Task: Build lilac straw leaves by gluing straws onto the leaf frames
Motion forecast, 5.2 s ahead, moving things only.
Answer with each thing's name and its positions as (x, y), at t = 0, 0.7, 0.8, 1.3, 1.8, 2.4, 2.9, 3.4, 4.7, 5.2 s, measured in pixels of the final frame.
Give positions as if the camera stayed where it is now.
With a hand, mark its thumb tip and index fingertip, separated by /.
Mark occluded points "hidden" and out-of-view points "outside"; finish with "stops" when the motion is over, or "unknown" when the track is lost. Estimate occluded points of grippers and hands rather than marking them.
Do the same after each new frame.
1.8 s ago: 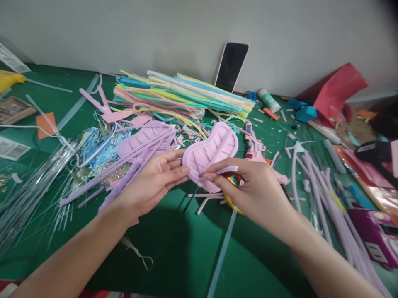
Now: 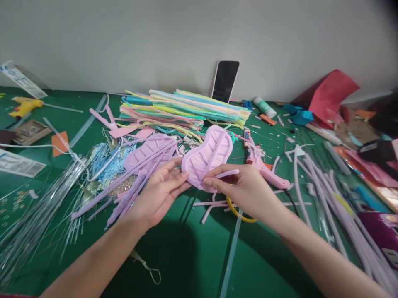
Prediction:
lilac leaf with bare wire stem: (208, 159) (211, 151) (213, 153) (211, 164) (207, 175) (200, 165) (200, 162) (199, 164) (145, 143) (152, 144)
scissors with red and yellow handles: (238, 209) (238, 209) (238, 209) (238, 209) (238, 209) (238, 209) (238, 209) (238, 209) (294, 206) (295, 226)
left hand: (192, 172)/(191, 160) (189, 170)/(188, 157) (191, 168)/(192, 172) (193, 173)/(186, 185) (196, 176)/(191, 186) (206, 188)/(199, 160) (212, 195)/(200, 164) (196, 172)/(188, 155) (179, 165)/(181, 160) (186, 170)/(187, 162)
right hand: (204, 180)/(203, 183) (224, 173)/(225, 164) (223, 170)/(222, 175) (223, 176)/(219, 178) (222, 181)/(211, 178) (226, 176)/(221, 155) (224, 177)/(220, 159) (226, 176)/(221, 159) (322, 207)/(328, 215) (298, 273)/(284, 235)

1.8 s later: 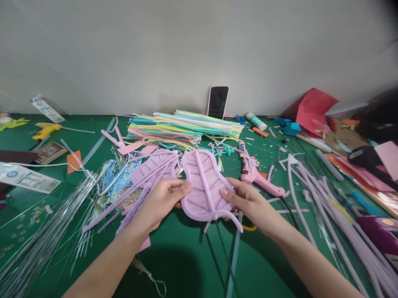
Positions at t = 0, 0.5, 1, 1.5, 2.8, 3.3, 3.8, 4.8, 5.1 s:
lilac leaf with bare wire stem: (206, 185) (200, 176) (199, 173) (199, 176) (152, 159) (158, 160) (152, 159) (164, 166) (163, 164)
scissors with red and yellow handles: (248, 226) (248, 226) (248, 226) (248, 226) (291, 218) (289, 240) (254, 219) (241, 197) (240, 199)
left hand: (196, 186)/(193, 196) (204, 196)/(198, 172) (211, 203)/(200, 176) (196, 183)/(189, 168) (181, 177)/(182, 173) (187, 181)/(188, 174) (186, 178)/(184, 172) (192, 186)/(189, 175) (190, 185)/(187, 173)
right hand: (218, 190)/(210, 188) (222, 186)/(217, 166) (221, 186)/(217, 170) (222, 186)/(218, 171) (311, 211)/(315, 218) (291, 273)/(279, 239) (251, 239)/(258, 215) (247, 202)/(256, 193) (247, 202)/(256, 196)

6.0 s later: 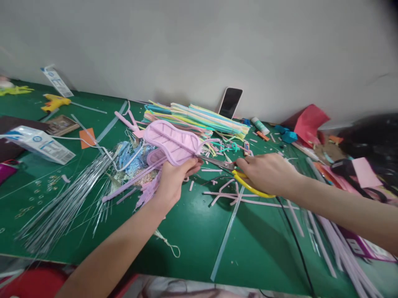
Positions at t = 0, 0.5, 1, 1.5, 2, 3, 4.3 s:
lilac leaf with bare wire stem: (173, 142) (171, 140) (168, 136) (196, 145) (220, 144) (225, 144) (221, 148)
scissors with red and yellow handles: (236, 170) (237, 170) (246, 162) (251, 165) stops
left hand: (200, 159)/(196, 155) (200, 158)/(197, 156) (199, 154)/(197, 151) (212, 164)/(211, 159) (211, 174)/(215, 168) (212, 176)/(214, 169) (221, 175)/(219, 169)
right hand: (239, 173)/(242, 170) (241, 170)/(246, 166) (238, 166)/(251, 167) (231, 150)/(222, 160) (231, 164)/(228, 169) (235, 166)/(229, 168) (233, 167)/(226, 171)

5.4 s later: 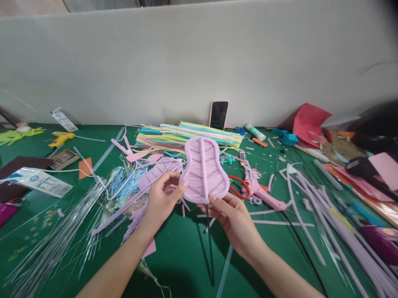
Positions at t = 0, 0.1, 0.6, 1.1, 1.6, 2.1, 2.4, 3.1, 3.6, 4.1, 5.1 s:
lilac leaf with bare wire stem: (203, 171) (201, 172) (202, 173) (199, 177) (203, 176) (209, 189) (213, 194) (214, 196) (211, 204) (204, 214) (199, 226)
left hand: (188, 181)/(184, 182) (186, 181)/(181, 185) (181, 175)/(178, 190) (186, 180)/(184, 187) (174, 171)/(182, 176) (194, 194)/(197, 192) (196, 197)/(199, 201) (200, 197)/(201, 190) (201, 195)/(198, 195) (197, 187)/(193, 197) (198, 188)/(193, 194)
right hand: (210, 194)/(206, 196) (207, 195)/(204, 196) (210, 194)/(206, 197) (208, 196)/(206, 200) (213, 193)/(216, 201) (209, 189)/(229, 162) (203, 189)/(224, 161) (213, 184)/(225, 165) (210, 188)/(219, 170) (215, 179)/(216, 189) (197, 187)/(202, 194)

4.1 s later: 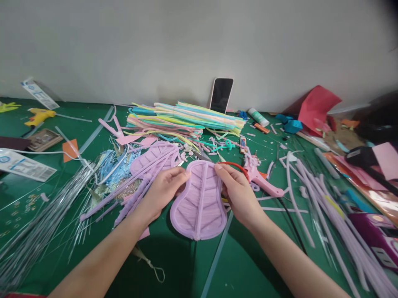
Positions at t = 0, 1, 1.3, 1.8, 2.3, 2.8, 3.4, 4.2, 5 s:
lilac leaf with bare wire stem: (200, 200) (194, 213) (198, 199) (182, 164) (191, 167) (193, 176) (195, 175) stops
small bunch of long lilac straws: (128, 183) (128, 183) (128, 183) (128, 183) (128, 183) (112, 198) (110, 167) (111, 162) (109, 165)
left hand: (193, 173)/(188, 183) (194, 174)/(189, 180) (199, 179)/(199, 183) (166, 150)/(178, 157) (123, 160)/(128, 148) (161, 166)/(157, 164) (157, 149)/(155, 141) (144, 148)/(142, 141) (149, 154)/(144, 155)
right hand: (214, 165)/(214, 176) (194, 172)/(198, 180) (204, 161)/(204, 170) (197, 177)/(201, 173) (202, 181)/(205, 177) (203, 191)/(208, 186) (205, 191)/(210, 186) (208, 189)/(212, 184) (208, 190)/(211, 185)

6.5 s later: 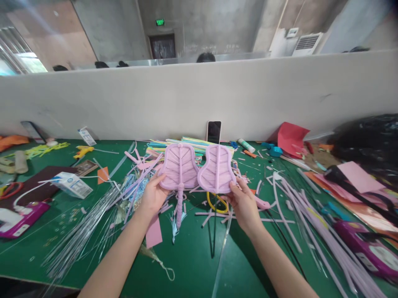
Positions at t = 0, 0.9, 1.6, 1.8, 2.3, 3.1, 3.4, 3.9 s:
lilac leaf with bare wire stem: (217, 170) (207, 175) (205, 201) (198, 195) (197, 196) (215, 203) (205, 202) (204, 205)
lilac leaf with wrapped stem: (180, 166) hidden (170, 179) stops
right hand: (229, 181)/(230, 178) (216, 189)/(220, 186) (199, 207)/(187, 213) (215, 189)/(203, 194) (210, 192)/(206, 194) unknown

